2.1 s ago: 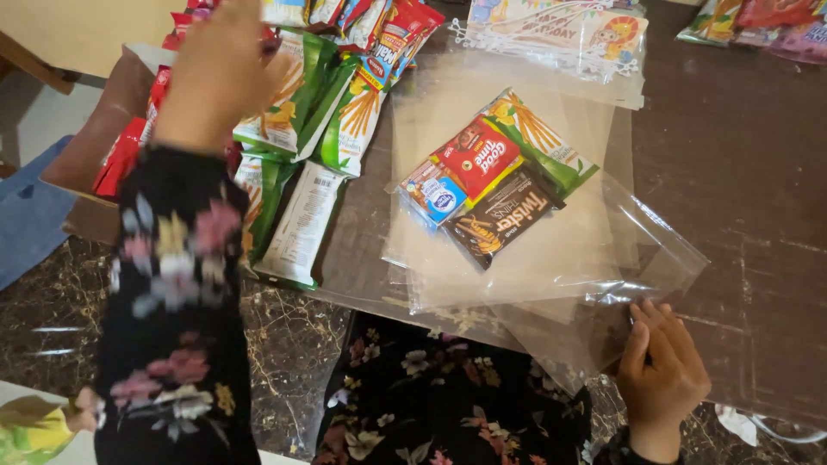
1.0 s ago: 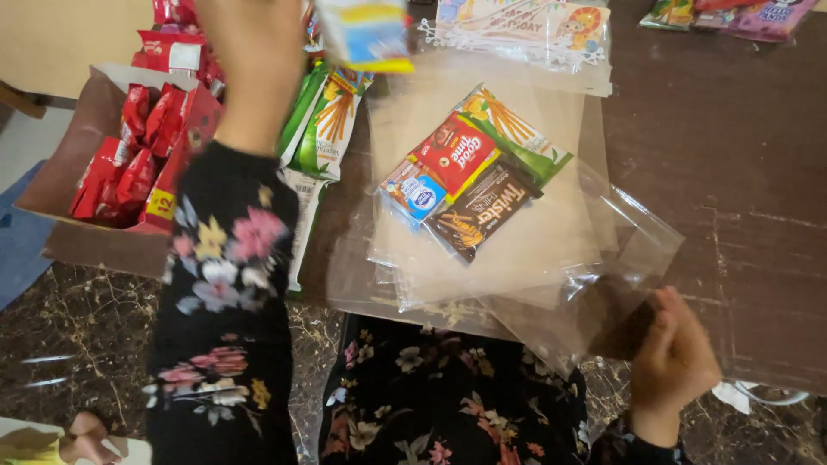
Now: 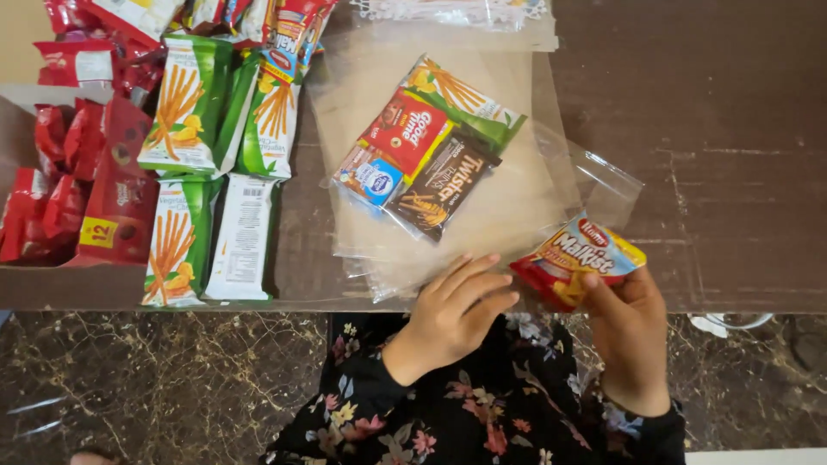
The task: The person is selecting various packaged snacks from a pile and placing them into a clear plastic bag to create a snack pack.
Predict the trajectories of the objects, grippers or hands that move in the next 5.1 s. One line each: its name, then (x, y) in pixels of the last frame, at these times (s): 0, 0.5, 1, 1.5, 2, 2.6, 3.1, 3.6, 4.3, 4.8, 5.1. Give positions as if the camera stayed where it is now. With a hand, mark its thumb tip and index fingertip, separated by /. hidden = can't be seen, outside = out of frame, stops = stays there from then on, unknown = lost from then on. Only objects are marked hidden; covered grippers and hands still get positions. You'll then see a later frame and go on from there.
red and blue Malkist cracker packet: (576, 264) (637, 261) (647, 301) (666, 250) (688, 240) (640, 241) (566, 244) (552, 233) (510, 195) (495, 182) (488, 181)
left hand: (507, 302)/(514, 297) (528, 316)/(534, 282) (537, 309)/(543, 289) (537, 309)/(543, 287) (526, 299)/(529, 291) (536, 309)/(537, 293) (536, 337)/(551, 317) (527, 321)/(542, 315) stops
right hand: (590, 278)/(593, 247) (650, 277)/(675, 252) (673, 291)/(668, 280) (692, 259)/(708, 253) (705, 257)/(736, 256) (665, 253)/(687, 240) (607, 258)/(609, 224) (597, 254)/(593, 214) (551, 204)/(549, 190) (524, 192)/(524, 157) (522, 201)/(515, 160)

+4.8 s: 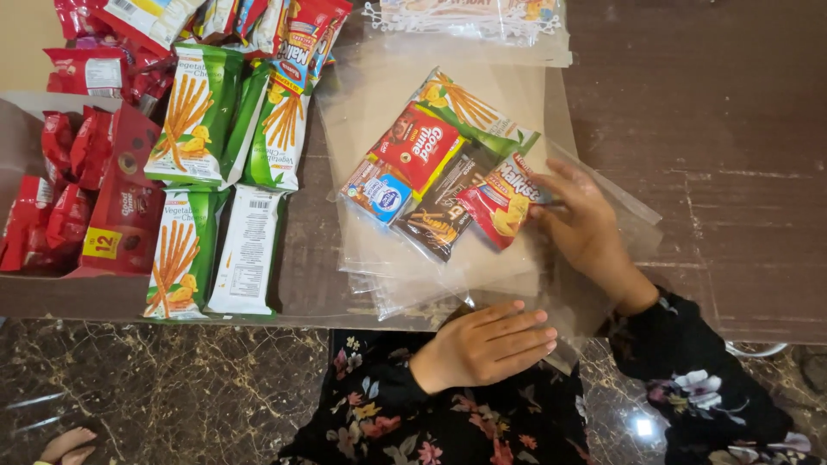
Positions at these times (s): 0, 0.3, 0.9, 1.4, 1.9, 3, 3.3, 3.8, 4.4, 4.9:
red and blue Malkist cracker packet: (504, 201) (497, 200) (455, 210) (439, 228) (430, 228) (423, 227) stops
left hand: (537, 347)/(554, 343) (534, 347)/(555, 343) (535, 348)/(555, 345) (534, 349)/(554, 346) (537, 350)/(555, 347) (450, 262)/(418, 206) (450, 262)/(424, 207) (450, 260)/(442, 215) (460, 272)/(450, 220) (463, 272)/(451, 220)
right hand: (533, 213)/(534, 177) (531, 221)/(525, 181) (488, 242)/(472, 204) (474, 244)/(461, 186) (458, 241)/(454, 189) (447, 261)/(434, 201) (460, 254)/(444, 202) (463, 237)/(457, 190) (448, 236)/(447, 202) (478, 258)/(460, 229)

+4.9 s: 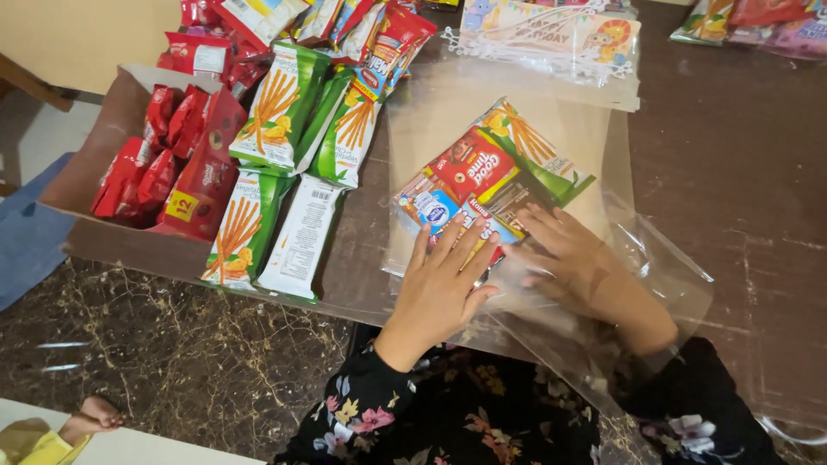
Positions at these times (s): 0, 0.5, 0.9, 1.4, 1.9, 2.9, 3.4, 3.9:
right hand: (519, 281)/(505, 250) (519, 291)/(511, 262) (523, 279)/(517, 243) (520, 278)/(510, 250) (526, 271)/(536, 217) (514, 297)/(502, 247) (515, 279)/(512, 228) (514, 279)/(510, 227)

